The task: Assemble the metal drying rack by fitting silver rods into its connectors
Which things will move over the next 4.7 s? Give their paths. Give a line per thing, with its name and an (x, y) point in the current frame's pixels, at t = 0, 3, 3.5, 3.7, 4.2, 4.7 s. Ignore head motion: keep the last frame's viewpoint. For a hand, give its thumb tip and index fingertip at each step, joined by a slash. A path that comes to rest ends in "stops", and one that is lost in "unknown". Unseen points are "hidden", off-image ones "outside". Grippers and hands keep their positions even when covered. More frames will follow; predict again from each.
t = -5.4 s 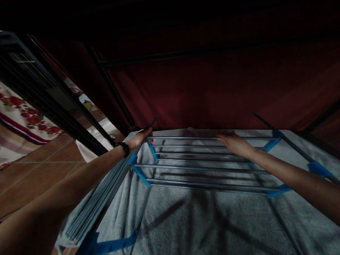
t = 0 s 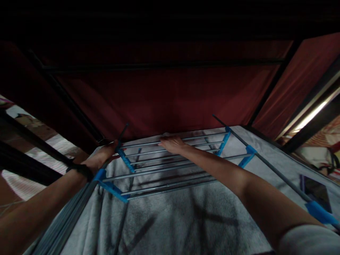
right hand: (159, 145)/(162, 144) (234, 143)/(233, 140) (235, 144)/(236, 141) (233, 141)/(236, 140) stops

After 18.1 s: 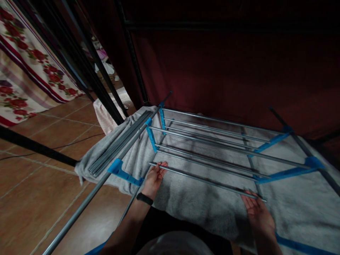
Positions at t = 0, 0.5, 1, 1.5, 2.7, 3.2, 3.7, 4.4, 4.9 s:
left hand: (159, 166)/(160, 164) (160, 164)/(160, 164) (160, 165)/(161, 163) (160, 165)/(162, 163) (166, 163)/(165, 166) (166, 169)/(165, 164) (164, 172)/(168, 168) (166, 168)/(166, 163) (159, 163)/(161, 161)

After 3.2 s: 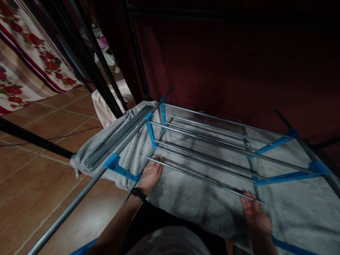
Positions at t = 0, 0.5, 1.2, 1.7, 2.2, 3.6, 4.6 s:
left hand: (164, 167)/(164, 161) (163, 169)/(166, 166) (164, 165)/(164, 160) (158, 160)/(159, 158) stops

